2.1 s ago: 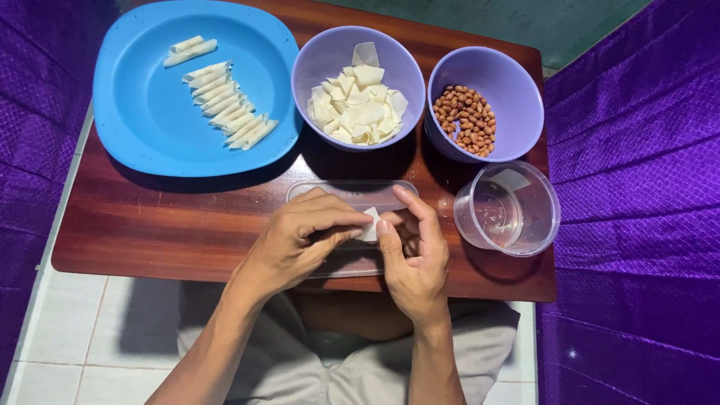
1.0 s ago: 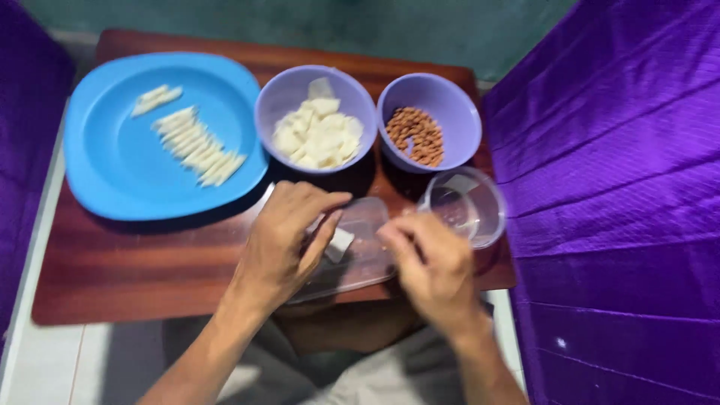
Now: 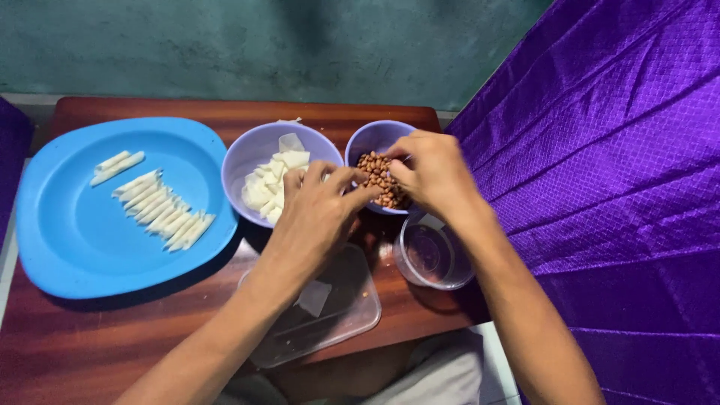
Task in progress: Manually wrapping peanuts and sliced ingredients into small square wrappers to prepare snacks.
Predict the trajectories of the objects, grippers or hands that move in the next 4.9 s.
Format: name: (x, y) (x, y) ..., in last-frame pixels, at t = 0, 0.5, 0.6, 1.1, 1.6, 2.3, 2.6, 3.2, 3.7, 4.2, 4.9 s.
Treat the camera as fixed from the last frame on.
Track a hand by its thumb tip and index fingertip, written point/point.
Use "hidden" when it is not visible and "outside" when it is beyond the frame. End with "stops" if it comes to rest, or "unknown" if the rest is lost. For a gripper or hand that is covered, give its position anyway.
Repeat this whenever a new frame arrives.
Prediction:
small white square wrapper: (314, 297) (320, 285) (319, 280) (313, 275) stops
left hand: (362, 219)/(374, 196) (302, 306)/(318, 284) (310, 296)/(317, 289) (306, 288)/(309, 288) (292, 289)/(310, 281) (306, 291)/(306, 288) (307, 292)/(307, 289) (311, 295)/(309, 288) (313, 297)/(307, 293) (309, 294)/(306, 289) (309, 291)/(309, 286)
right hand: (396, 167)/(392, 162) (348, 307)/(335, 289) (334, 292)/(323, 294) (319, 297)/(313, 292) (327, 292)/(318, 284) (324, 290)/(313, 283) (320, 297)/(312, 287) (323, 290)/(312, 287) (319, 295)/(313, 295) (317, 287)/(315, 284) (317, 288)/(314, 283)

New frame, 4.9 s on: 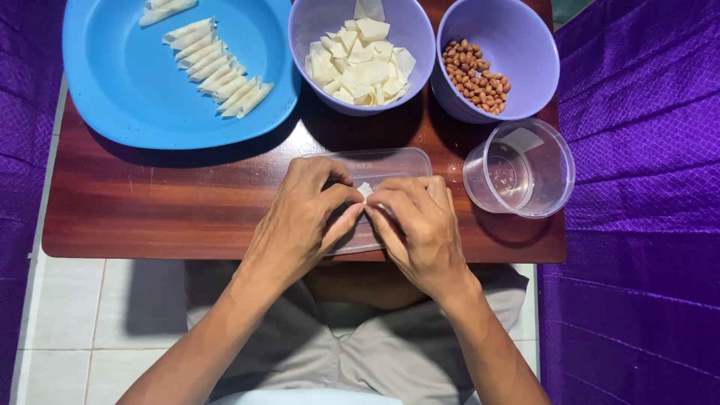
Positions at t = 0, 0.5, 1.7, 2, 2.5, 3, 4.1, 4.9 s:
small white square wrapper: (364, 194) (367, 193) (373, 195) (406, 214) (429, 221) (476, 200) (487, 196) (483, 197)
left hand: (360, 208)/(359, 204) (363, 207)/(361, 201) (342, 180)/(358, 168) (391, 222)/(409, 190) (420, 224)/(422, 214) (464, 202)/(461, 205) (470, 198)/(468, 203) (469, 205)/(459, 201)
right hand: (369, 206)/(366, 200) (368, 203)/(366, 198) (377, 197)/(377, 197) (409, 212)/(393, 226) (424, 210)/(402, 234) (543, 180)/(510, 182) (492, 196)/(486, 201) (488, 218)/(531, 186)

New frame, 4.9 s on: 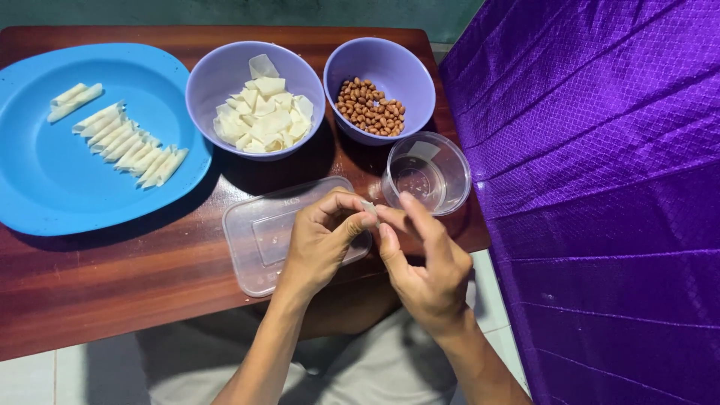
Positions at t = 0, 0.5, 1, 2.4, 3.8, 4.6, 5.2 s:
small white square wrapper: (370, 210) (364, 212) (360, 220) hidden (76, 128) stops
small white square wrapper: hidden hidden hidden hidden (227, 99) (234, 111) (259, 114)
left hand: (377, 219)/(371, 217) (370, 222)/(363, 221) (363, 229)/(356, 222) (65, 135)/(75, 110) (220, 110)/(218, 109) (221, 119)/(219, 96) (208, 113)/(208, 79)
right hand: (385, 226)/(404, 192) (375, 235)/(396, 212) (376, 236)/(402, 206) (230, 78)/(206, 66) (248, 104)/(238, 92) (256, 117)/(244, 82) (279, 118)/(276, 92)

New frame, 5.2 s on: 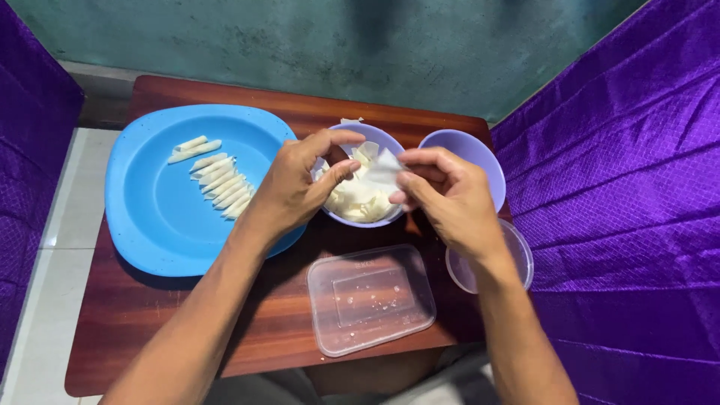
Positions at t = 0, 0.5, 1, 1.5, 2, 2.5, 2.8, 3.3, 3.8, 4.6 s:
small white square wrapper: (385, 170) (374, 270) (368, 268) (362, 270) (368, 270) (378, 279) stops
left hand: (357, 165)/(365, 141) (391, 195)/(398, 187) (361, 278)/(355, 268) (356, 283)/(353, 276) (360, 280)/(354, 270) (386, 242)/(393, 234) (413, 216)/(423, 198) (415, 212)/(417, 206) (418, 208)/(419, 206) (421, 211)/(423, 210)
right hand: (401, 176)/(400, 154) (389, 256)/(387, 250) (374, 276)/(371, 263) (377, 268)/(362, 252) (376, 269)/(374, 241) (451, 228)/(437, 210) (410, 202)/(399, 177) (466, 168)/(453, 164) (437, 189)/(433, 189) (437, 183)/(435, 183)

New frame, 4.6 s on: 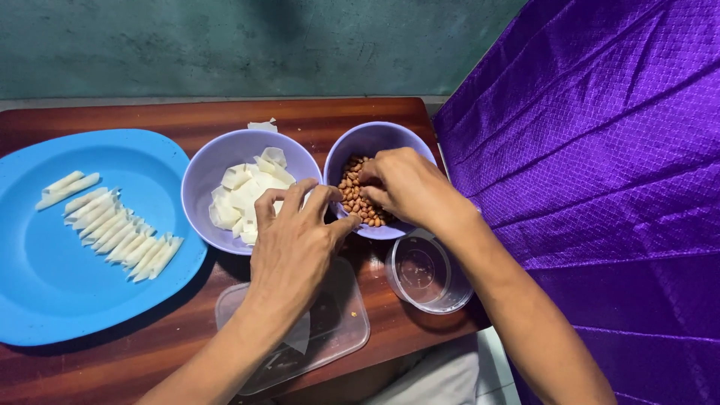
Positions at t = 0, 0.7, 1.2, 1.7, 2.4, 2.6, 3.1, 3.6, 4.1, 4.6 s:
small white square wrapper: (298, 332) (298, 332) (298, 332) (288, 325) (287, 320) (287, 317) (285, 322) (284, 320) stops
left hand: (349, 229)/(354, 225) (350, 231)/(355, 225) (350, 235)/(367, 205) (278, 368)/(284, 353) (285, 359)/(282, 346) (287, 357)/(284, 343) (287, 356)/(280, 350) (284, 358)/(280, 345) (283, 354)/(281, 341) (282, 351)/(284, 334)
right hand: (374, 184)/(373, 182) (377, 181)/(379, 179) (400, 266)/(385, 245) (297, 362)/(291, 351) (298, 351)/(290, 340) (298, 345)/(290, 338) (301, 349)/(292, 338) (294, 351)/(290, 340) (293, 347)/(285, 336) (293, 344)/(285, 333)

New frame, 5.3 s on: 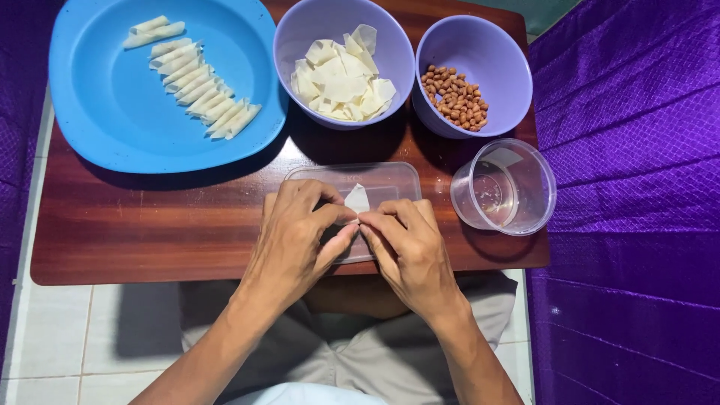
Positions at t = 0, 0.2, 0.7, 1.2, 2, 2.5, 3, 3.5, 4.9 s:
small white square wrapper: (357, 201) (358, 202) (358, 200) (358, 200) (354, 203) (374, 213) (375, 224) (382, 225) (446, 237)
left hand: (354, 230)/(351, 219) (355, 230)/(355, 213) (354, 226)/(353, 215) (353, 223)/(352, 212) (351, 214)/(349, 208) (372, 230)/(375, 207) (371, 242)/(376, 222) (386, 247)/(381, 238) (443, 256)/(440, 253)
right hand: (364, 231)/(360, 216) (365, 226)/(360, 214) (364, 227)/(362, 212) (365, 224)/(361, 213) (357, 212)/(356, 203) (382, 220)/(367, 218) (378, 231)/(359, 240) (390, 239)/(375, 241) (457, 250)/(456, 243)

